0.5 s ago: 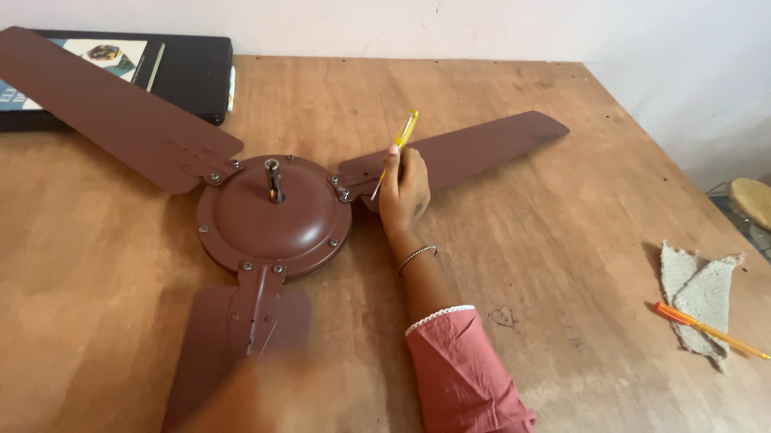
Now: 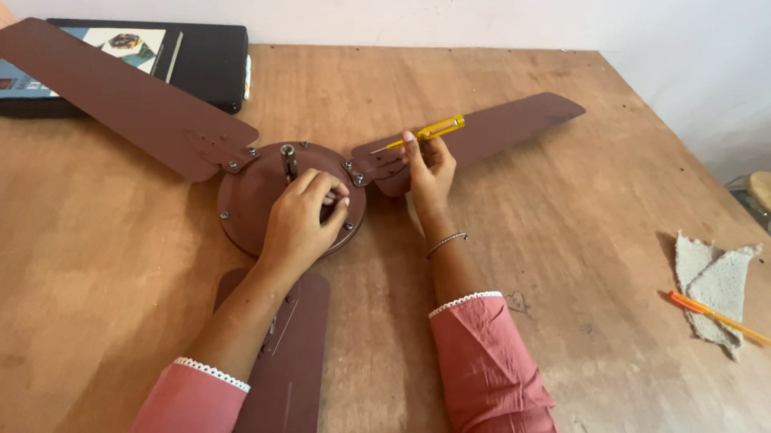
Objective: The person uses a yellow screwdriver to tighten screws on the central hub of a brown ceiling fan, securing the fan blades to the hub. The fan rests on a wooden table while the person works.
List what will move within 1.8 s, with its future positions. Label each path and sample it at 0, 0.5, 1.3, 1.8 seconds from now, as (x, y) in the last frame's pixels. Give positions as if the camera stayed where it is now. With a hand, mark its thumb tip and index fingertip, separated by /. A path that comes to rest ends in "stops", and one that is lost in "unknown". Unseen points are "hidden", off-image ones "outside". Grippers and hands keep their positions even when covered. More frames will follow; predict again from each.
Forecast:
yellow screwdriver: (423, 133) (407, 128) (400, 128) (394, 129)
right hand: (409, 135)/(407, 137) (394, 133)/(392, 135) (387, 136)/(385, 135) (378, 138)/(382, 137)

